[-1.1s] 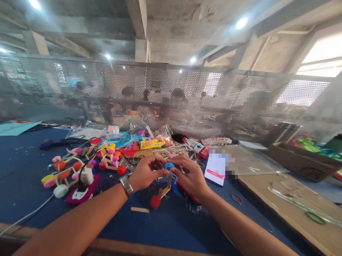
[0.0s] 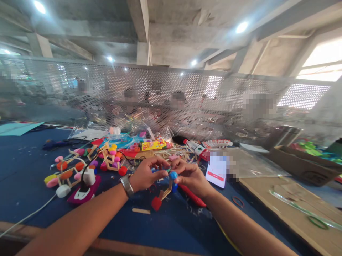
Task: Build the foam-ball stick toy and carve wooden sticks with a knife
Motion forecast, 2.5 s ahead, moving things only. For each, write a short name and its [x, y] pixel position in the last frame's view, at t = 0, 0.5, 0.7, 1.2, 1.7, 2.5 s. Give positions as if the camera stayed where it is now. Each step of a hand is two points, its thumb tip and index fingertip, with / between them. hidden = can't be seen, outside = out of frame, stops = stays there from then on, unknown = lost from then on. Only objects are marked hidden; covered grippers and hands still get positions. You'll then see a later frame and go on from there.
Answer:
light blue clay ball: [173, 176] [171, 172] [172, 173] [172, 167] [174, 163] [171, 167]
left hand: [173, 176]/[169, 168] [175, 177]/[170, 175] [176, 177]/[168, 178] [174, 173]/[166, 175] [164, 163]/[172, 170] [172, 170]/[170, 168]
right hand: [175, 182]/[173, 177] [173, 177]/[168, 167] [172, 177]/[166, 169] [176, 162]/[176, 165] [177, 165]/[172, 157] [173, 168]/[167, 156]

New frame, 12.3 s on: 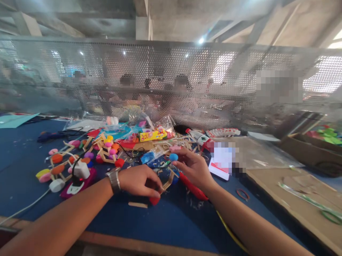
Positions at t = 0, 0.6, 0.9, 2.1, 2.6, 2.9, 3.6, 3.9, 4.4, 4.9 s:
light blue clay ball: [174, 157] [172, 160] [171, 160] [172, 160] [171, 159] [171, 159] [169, 160] [168, 161] [167, 160] [167, 156]
wooden stick toy with red and blue cap wheels: [165, 186] [158, 162] [154, 156] [160, 160] [159, 161] [160, 160] [159, 160] [159, 161] [159, 160] [159, 157]
left hand: [160, 197]/[163, 196] [162, 166]/[165, 165] [160, 158]/[160, 159] [162, 167]/[165, 162] [166, 183]/[167, 163] [165, 183]/[166, 163] [166, 183]/[168, 164] [166, 183]/[167, 165] [165, 181]/[165, 164] [165, 178]/[165, 161]

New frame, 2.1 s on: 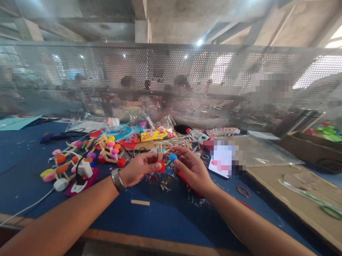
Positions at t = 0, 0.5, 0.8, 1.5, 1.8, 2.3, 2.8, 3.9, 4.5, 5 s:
wooden stick toy with red and blue cap wheels: [161, 158] [160, 159] [161, 158] [161, 159] [160, 159] [160, 158] [160, 156] [167, 153] [162, 160] [160, 157]
left hand: [163, 165]/[166, 160] [168, 181]/[168, 161] [167, 181]/[167, 161] [167, 181]/[169, 162] [168, 181]/[168, 163] [166, 179]/[167, 162] [167, 176]/[166, 160] [163, 169]/[166, 153] [162, 160]/[167, 163] [160, 155]/[163, 159]
right hand: [174, 159]/[170, 149] [173, 161]/[171, 153] [172, 161]/[171, 154] [171, 164]/[168, 157] [172, 164]/[166, 157] [172, 164]/[165, 155] [171, 162]/[170, 147] [164, 170]/[163, 167] [170, 180]/[166, 178] [169, 174]/[166, 171]

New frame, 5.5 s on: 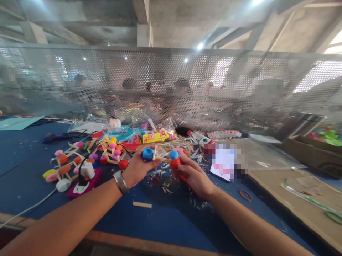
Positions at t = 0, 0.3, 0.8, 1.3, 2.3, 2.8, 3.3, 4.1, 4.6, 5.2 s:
light blue clay ball: [174, 155] [175, 165] [176, 170] [176, 172] [178, 169] [179, 169] [177, 166] [184, 156] stops
wooden stick toy with red and blue cap wheels: [161, 158] [161, 162] [163, 165] [164, 167] [165, 167] [165, 166] [164, 164] [168, 159] stops
left hand: [164, 160]/[157, 151] [164, 163]/[156, 159] [165, 167]/[158, 163] [164, 169]/[159, 164] [164, 170]/[159, 166] [166, 170]/[158, 167] [168, 168]/[158, 165] [159, 158]/[160, 153] [159, 158]/[159, 158] [161, 159]/[159, 157]
right hand: [176, 166]/[168, 159] [178, 169]/[168, 155] [177, 166]/[165, 159] [176, 169]/[165, 161] [175, 169]/[165, 163] [180, 167]/[165, 163] [180, 155]/[166, 164] [178, 152]/[172, 153] [178, 150]/[174, 154] [178, 150]/[175, 155]

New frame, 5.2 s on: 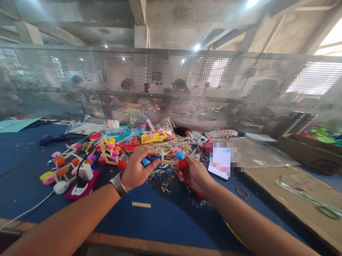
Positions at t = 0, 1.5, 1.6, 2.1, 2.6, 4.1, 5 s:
light blue clay ball: [180, 156] [178, 160] [178, 160] [178, 159] [178, 159] [173, 153] [175, 154]
left hand: [159, 159]/[158, 157] [164, 167]/[158, 168] [165, 167]/[159, 168] [166, 167]/[160, 168] [166, 168]/[159, 170] [164, 159]/[157, 165] [167, 164]/[158, 165]
right hand: [176, 150]/[174, 155] [177, 160]/[168, 154] [175, 161]/[168, 156] [177, 158]/[168, 154] [179, 157]/[168, 154] [166, 171]/[169, 148] [175, 158]/[168, 150]

